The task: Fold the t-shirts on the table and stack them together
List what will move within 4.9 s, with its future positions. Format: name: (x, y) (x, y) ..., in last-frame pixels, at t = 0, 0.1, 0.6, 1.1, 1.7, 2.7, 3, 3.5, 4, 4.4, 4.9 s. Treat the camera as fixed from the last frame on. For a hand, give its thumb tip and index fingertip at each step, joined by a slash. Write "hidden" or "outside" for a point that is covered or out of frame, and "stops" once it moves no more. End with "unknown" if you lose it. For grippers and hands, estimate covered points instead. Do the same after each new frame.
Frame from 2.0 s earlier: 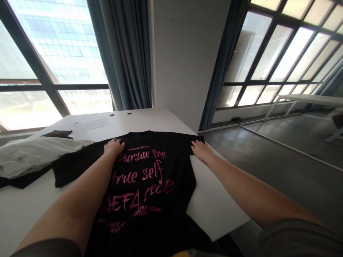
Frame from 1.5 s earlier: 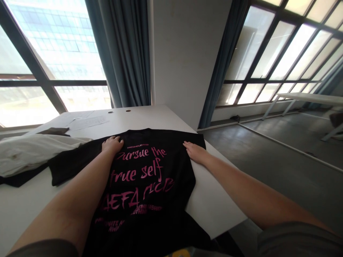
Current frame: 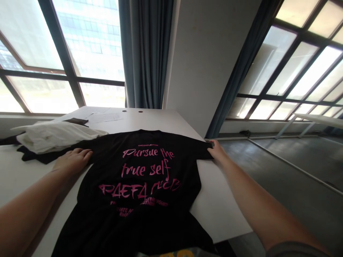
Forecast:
left hand: (89, 154)/(91, 151) (89, 153)/(88, 151) (86, 152)/(80, 152) (86, 153)/(79, 151) (83, 153)/(81, 151) (79, 143)/(74, 139) (82, 141)/(79, 136) (78, 133)/(76, 127) (78, 130)/(77, 123) (77, 130)/(75, 123) (100, 132)/(104, 121)
right hand: (210, 149)/(210, 143) (209, 149)/(208, 143) (182, 140)/(179, 135) (161, 156)/(160, 148) (172, 151)/(172, 145) (172, 151)/(171, 145) (169, 151)/(169, 145) (113, 152)/(117, 144) (115, 150)/(116, 143) (127, 142)/(131, 137) (164, 145)/(161, 141)

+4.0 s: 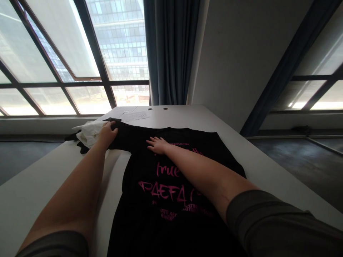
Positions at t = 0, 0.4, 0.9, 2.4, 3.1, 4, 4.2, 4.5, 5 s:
black t-shirt with pink lettering: (175, 181) (175, 181) (178, 181) (174, 180) (174, 178) (174, 160) stops
left hand: (117, 128)/(115, 122) (116, 129)/(114, 123) (134, 130)/(137, 119) (147, 141)/(144, 140) (144, 143)/(144, 139) (150, 132)/(147, 129) (150, 130)/(148, 129) (162, 134)/(158, 131) (161, 148)/(162, 141)
right hand: (147, 147)/(147, 141) (157, 140)/(160, 134) (198, 144)/(193, 140) (219, 147)/(214, 141) (216, 144)/(212, 140) unknown

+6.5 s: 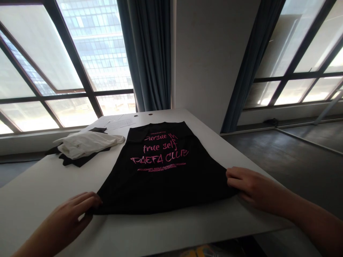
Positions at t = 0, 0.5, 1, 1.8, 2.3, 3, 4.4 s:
left hand: (88, 210)/(100, 208) (116, 192)/(116, 194) (144, 153)/(143, 149) (145, 141)/(141, 138) (145, 144)/(141, 140) (141, 143)/(134, 141) (111, 173)/(106, 173)
right hand: (241, 190)/(234, 194) (225, 187)/(219, 190) (182, 149)/(182, 142) (179, 141)/(180, 135) (179, 145)/(179, 139) stops

